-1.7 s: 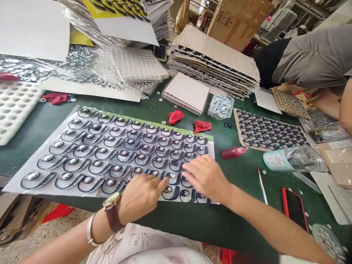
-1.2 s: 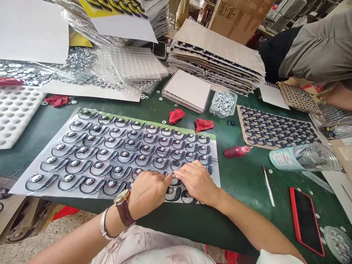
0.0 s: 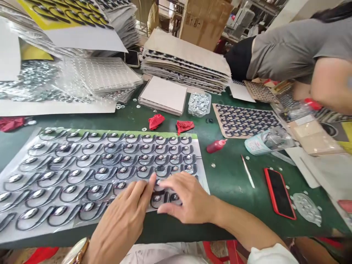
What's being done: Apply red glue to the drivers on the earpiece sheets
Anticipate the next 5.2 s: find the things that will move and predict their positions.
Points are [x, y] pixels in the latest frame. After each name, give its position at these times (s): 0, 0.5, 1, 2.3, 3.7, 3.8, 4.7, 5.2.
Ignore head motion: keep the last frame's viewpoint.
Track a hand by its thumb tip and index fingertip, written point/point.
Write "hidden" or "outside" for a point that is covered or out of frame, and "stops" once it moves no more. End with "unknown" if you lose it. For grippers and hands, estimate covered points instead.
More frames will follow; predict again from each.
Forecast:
small round silver driver: [213, 165] [213, 165] [213, 165] [213, 165] [213, 164] [212, 164] [163, 173] [161, 173]
right hand: [160, 202]/[162, 189] [175, 203]/[174, 201] [182, 187]/[173, 182] [183, 174]/[172, 176] [227, 173]/[223, 168] [227, 173]/[223, 168] [180, 173]/[173, 169] [181, 172]/[174, 172]

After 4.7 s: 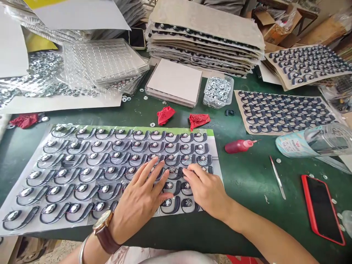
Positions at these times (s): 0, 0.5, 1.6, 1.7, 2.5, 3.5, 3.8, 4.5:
red glue squeeze bottle: [239, 147] [239, 147] [223, 127] [222, 114] [187, 151] [186, 153] [190, 149] [189, 149]
black tweezers: hidden hidden [142, 223] [148, 226] [161, 205] [163, 203] [162, 205] [158, 201]
left hand: [171, 194]/[170, 174] [170, 189]/[170, 171] [153, 203]/[162, 182] [158, 205]/[165, 185] [169, 196]/[172, 185] [170, 194]/[174, 185] [168, 194]/[173, 185] [166, 192]/[172, 184]
right hand: [192, 177]/[184, 172] [193, 175]/[185, 174] [212, 126]/[217, 118] [205, 115]/[215, 110] [175, 158]/[177, 155] [172, 160]/[178, 159] [176, 155]/[180, 155] [175, 154]/[180, 160]

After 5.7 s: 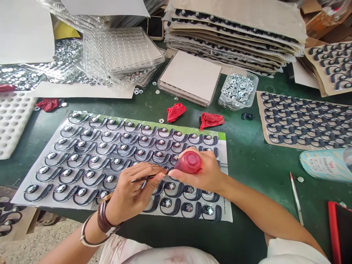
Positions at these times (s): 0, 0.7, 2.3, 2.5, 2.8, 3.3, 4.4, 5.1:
red glue squeeze bottle: [189, 163] [193, 177] [195, 173] [194, 174] [197, 178] [189, 195] [191, 189] [191, 193]
black tweezers: [149, 176] [152, 235] [144, 221] [144, 210] [144, 201] [148, 263] outside [136, 232]
left hand: [160, 176]/[166, 177] [162, 225]/[169, 215] [158, 208]/[166, 206] [157, 201]/[163, 202] [155, 200]/[162, 200] [157, 254]/[164, 236] [157, 250]/[164, 236] [150, 222]/[157, 224]
right hand: [172, 174]/[182, 165] [177, 185]/[182, 174] [179, 178]/[184, 181] [177, 181]/[182, 181] [181, 189]/[185, 183] [172, 207]/[178, 193] [174, 196]/[180, 197] [174, 200]/[181, 200]

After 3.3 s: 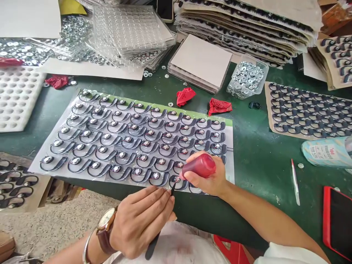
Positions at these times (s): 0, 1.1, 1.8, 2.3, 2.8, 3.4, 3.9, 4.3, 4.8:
red glue squeeze bottle: [199, 166] [201, 163] [201, 165] [198, 167] [205, 169] [227, 175] [224, 172] [226, 170] [225, 169]
black tweezers: [161, 221] [160, 222] [151, 194] [149, 186] [148, 184] [189, 223] [188, 220] stops
left hand: [169, 214]/[174, 201] [168, 212]/[174, 201] [163, 188]/[170, 188] [162, 182]/[169, 185] [162, 182]/[169, 184] [198, 218]/[200, 205] [197, 215]/[201, 204] [196, 214]/[201, 203] [196, 211]/[200, 203]
right hand: [183, 176]/[188, 166] [185, 167]/[189, 170] [185, 170]/[190, 172] [183, 176]/[187, 170] [189, 178]/[193, 171] [210, 183]/[213, 172] [208, 179]/[211, 170] [210, 175]/[214, 169] [210, 173]/[213, 170]

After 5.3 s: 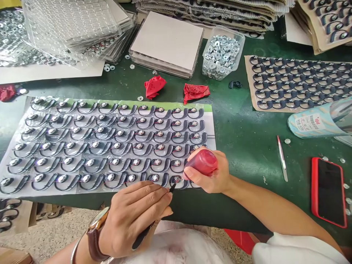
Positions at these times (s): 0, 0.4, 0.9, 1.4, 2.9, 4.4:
red glue squeeze bottle: [201, 163] [198, 167] [202, 141] [195, 147] [200, 142] [197, 129]
black tweezers: [152, 220] [145, 203] [152, 206] [164, 202] [160, 196] [163, 176]
left hand: [164, 208]/[173, 201] [161, 192]/[169, 192] [164, 196]/[171, 188] [173, 193]/[177, 183] [171, 188]/[176, 180] [171, 171]/[176, 163]
right hand: [184, 169]/[189, 170] [181, 176]/[188, 173] [187, 152]/[191, 147] [178, 156]/[184, 150] [184, 146]/[190, 154] [182, 137]/[186, 131]

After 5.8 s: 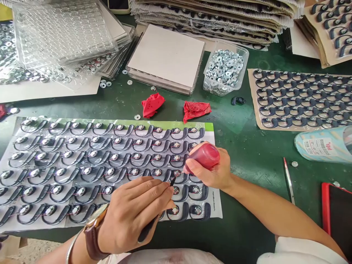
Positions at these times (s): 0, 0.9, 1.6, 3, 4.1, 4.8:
red glue squeeze bottle: [203, 158] [203, 141] [196, 143] hidden [196, 145] [193, 128]
black tweezers: [157, 210] [153, 198] [163, 195] [156, 181] [148, 154] [165, 179]
left hand: [165, 202]/[175, 195] [163, 190]/[171, 182] [172, 188]/[177, 177] [164, 175]/[175, 170] [161, 154]/[167, 156] [172, 172]/[177, 162]
right hand: [185, 160]/[190, 165] [187, 150]/[191, 146] [179, 150]/[184, 146] unknown

